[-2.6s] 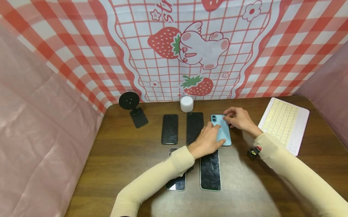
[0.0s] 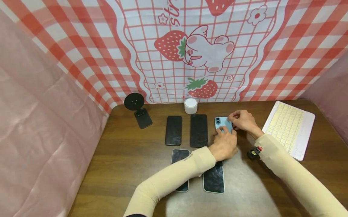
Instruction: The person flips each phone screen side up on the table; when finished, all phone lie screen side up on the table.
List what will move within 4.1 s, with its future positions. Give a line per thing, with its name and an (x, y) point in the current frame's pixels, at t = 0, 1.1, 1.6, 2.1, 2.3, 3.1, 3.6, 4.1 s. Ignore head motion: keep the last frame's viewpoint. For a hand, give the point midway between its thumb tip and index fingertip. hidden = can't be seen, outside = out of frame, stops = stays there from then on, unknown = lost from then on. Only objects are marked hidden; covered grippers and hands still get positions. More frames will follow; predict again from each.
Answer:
left hand: (235, 139) (232, 134) (231, 128) (226, 127) (223, 128) (220, 133) stops

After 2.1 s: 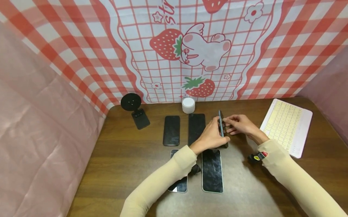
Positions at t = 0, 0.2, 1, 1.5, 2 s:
left hand: (224, 126) (221, 127) (218, 133) stops

